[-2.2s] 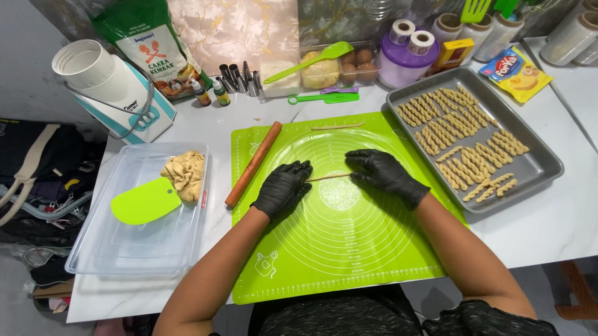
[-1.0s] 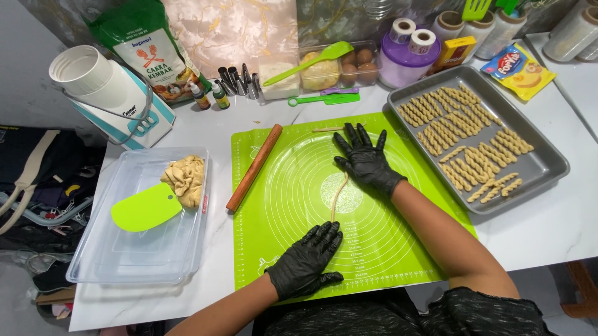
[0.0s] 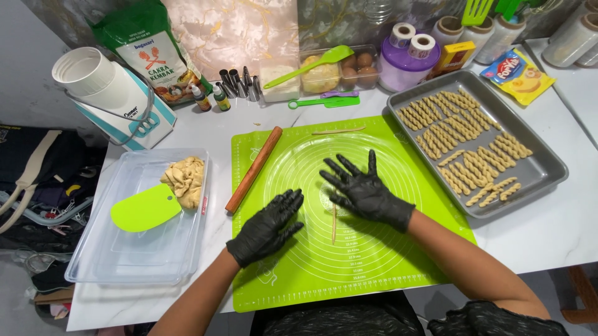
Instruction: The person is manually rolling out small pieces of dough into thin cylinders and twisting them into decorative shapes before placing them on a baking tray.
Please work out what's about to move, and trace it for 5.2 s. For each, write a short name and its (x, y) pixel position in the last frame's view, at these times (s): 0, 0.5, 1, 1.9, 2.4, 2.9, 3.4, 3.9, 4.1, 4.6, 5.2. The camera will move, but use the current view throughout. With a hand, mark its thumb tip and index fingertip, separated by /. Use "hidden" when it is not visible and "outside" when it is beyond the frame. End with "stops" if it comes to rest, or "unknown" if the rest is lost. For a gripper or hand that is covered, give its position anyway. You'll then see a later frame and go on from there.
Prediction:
thin dough strand (first twist): (335, 217) (338, 206) (337, 199) (326, 178) (318, 174) (322, 171) (320, 169) (320, 170) (319, 171) (319, 173) (452, 154)
left hand: (302, 226)/(306, 197) (343, 186)/(352, 169) (322, 177)/(323, 172) (321, 176)/(324, 167) (314, 167)/(313, 158) (307, 167)/(310, 162) (308, 169)/(309, 164) (307, 168)/(310, 167) (307, 168)/(309, 168) (306, 170)/(308, 171) (316, 194)/(317, 172)
right hand: (327, 199)/(316, 174) (336, 272)/(319, 241) (374, 241)/(349, 238) (320, 176)/(330, 147) (324, 175)/(319, 171) (327, 177)/(330, 160) (324, 173)/(326, 163) (328, 172)/(328, 163) (329, 174)/(330, 165) (327, 177)/(329, 167) (457, 154)/(457, 147)

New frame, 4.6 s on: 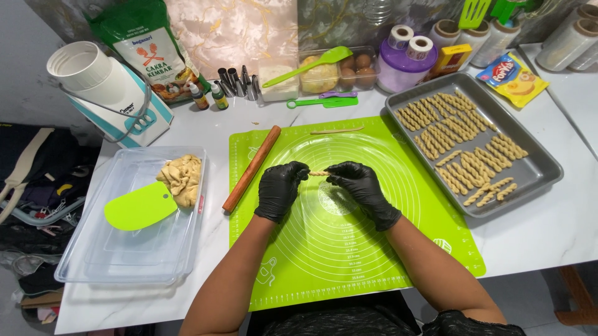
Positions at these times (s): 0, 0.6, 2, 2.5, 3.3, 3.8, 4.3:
thin dough strand (first twist): (319, 174) (452, 155) (511, 174) stops
thin dough strand (second twist): (336, 132) (336, 132) (336, 132) (331, 132) (336, 199) (340, 233) (336, 224)
left hand: (305, 170)/(307, 172) (315, 195)/(316, 173) (314, 192)/(317, 173) (312, 190)/(314, 172) (316, 205)/(317, 196) (323, 251)/(327, 222) (343, 251)/(336, 211)
right hand: (327, 177)/(329, 167) (456, 156)/(457, 148) (385, 131)/(386, 122) (345, 123)/(348, 120) (353, 197)/(350, 190) (356, 241)/(347, 222) (332, 245)/(332, 211)

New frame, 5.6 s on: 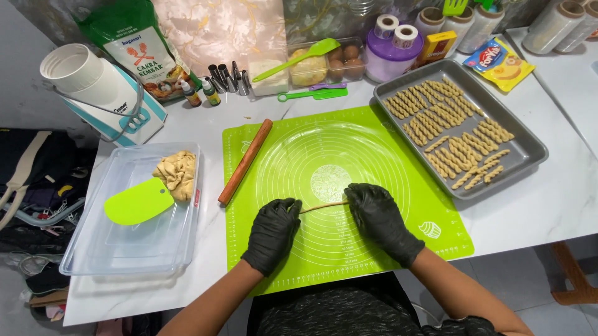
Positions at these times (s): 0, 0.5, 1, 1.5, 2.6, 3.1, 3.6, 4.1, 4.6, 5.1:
thin dough strand (second twist): (323, 205) (326, 206) (315, 175) (317, 174) (316, 194) (313, 191) (314, 193) (315, 187) (320, 176) (318, 170)
left hand: (295, 221)/(299, 205) (332, 224)/(327, 195) (310, 175)/(306, 158) (290, 192)/(291, 190) (332, 255)/(330, 223) (297, 242)/(309, 223) (320, 171)/(328, 150) (299, 169)/(301, 164) (309, 165)/(309, 163) (313, 166)/(313, 156)
right hand: (349, 202)/(346, 193) (325, 222)/(322, 196) (318, 178)/(312, 154) (343, 159)/(342, 155) (270, 162)/(266, 136) (313, 166)/(304, 143) (309, 247)/(293, 218) (343, 225)/(325, 218) (328, 184)/(328, 178) (319, 154)/(312, 150)

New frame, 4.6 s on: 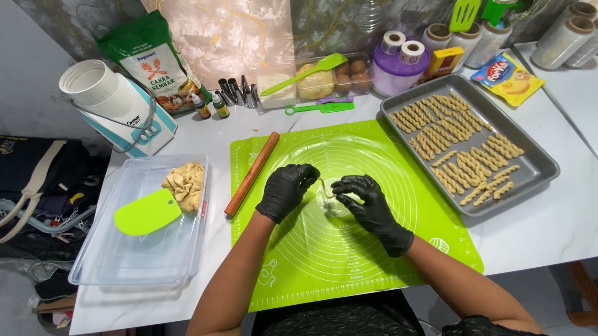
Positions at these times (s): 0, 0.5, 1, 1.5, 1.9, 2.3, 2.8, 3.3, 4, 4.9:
thin dough strand (second twist): (325, 190) (324, 184) (313, 175) (314, 178) (317, 178) (317, 178) (316, 175) (317, 175) (456, 156) (480, 173)
left hand: (314, 179)/(314, 177) (319, 180)/(319, 171) (305, 170)/(306, 160) (304, 174)/(306, 170) (305, 175)/(309, 171) (306, 178)/(308, 176) (305, 179)/(307, 174) (303, 179)/(306, 175) (320, 195)/(325, 176) (318, 193)/(325, 183)
right hand: (334, 198)/(334, 192) (325, 169)/(318, 164) (322, 180)/(324, 173) (323, 182)/(325, 173) (325, 182)/(326, 172) (325, 180)/(328, 169) (322, 181)/(323, 170) (328, 177)/(328, 168) (461, 165)/(460, 162) (500, 141)/(500, 128)

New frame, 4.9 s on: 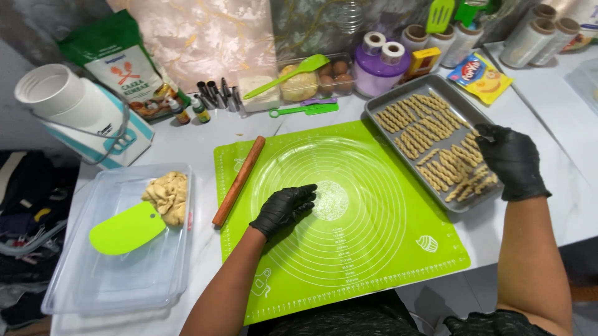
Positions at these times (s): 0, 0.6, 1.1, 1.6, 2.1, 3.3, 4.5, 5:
thin dough strand (second twist): (480, 162) (504, 166) stops
large lump of dough: (165, 195) (165, 195) (170, 198) (167, 193) (142, 184) (158, 167) (319, 179) (325, 197)
left hand: (309, 199)/(314, 187) (189, 180)/(177, 153) (173, 247)/(184, 181) (165, 203)/(175, 186) (125, 177)/(137, 170) (133, 158)/(146, 147) (315, 177)/(305, 163) (305, 174)/(314, 189)
right hand: (480, 139)/(479, 126) (339, 178)/(333, 167) (334, 184)/(327, 173) (332, 186)/(326, 175) (329, 184)/(325, 175) (325, 182)/(318, 177) (317, 187)/(315, 165) (320, 183)/(315, 174)

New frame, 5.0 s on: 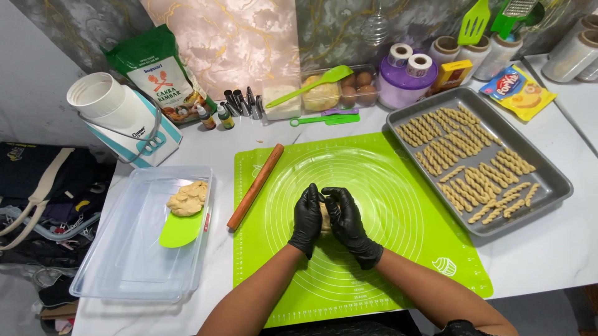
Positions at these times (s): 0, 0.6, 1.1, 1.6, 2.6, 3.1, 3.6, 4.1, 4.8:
large lump of dough: (324, 215) (333, 186) (329, 202) (336, 195) (326, 199) (328, 209) (324, 210) (319, 208) (320, 208)
left hand: (314, 187)/(323, 202) (340, 201)/(319, 177) (329, 200)/(314, 180) (342, 208)/(325, 179) (338, 203)/(325, 185) (336, 212)/(328, 198) (188, 221)/(166, 201) (195, 240)/(162, 207) (202, 240)/(168, 193)
right hand: (327, 198)/(323, 188) (351, 180)/(340, 174) (322, 207)/(325, 181) (334, 189)/(339, 177) (335, 191)/(331, 174) (334, 192)/(334, 193) (319, 205)/(311, 184) (312, 217)/(305, 191) (311, 217)/(308, 193)

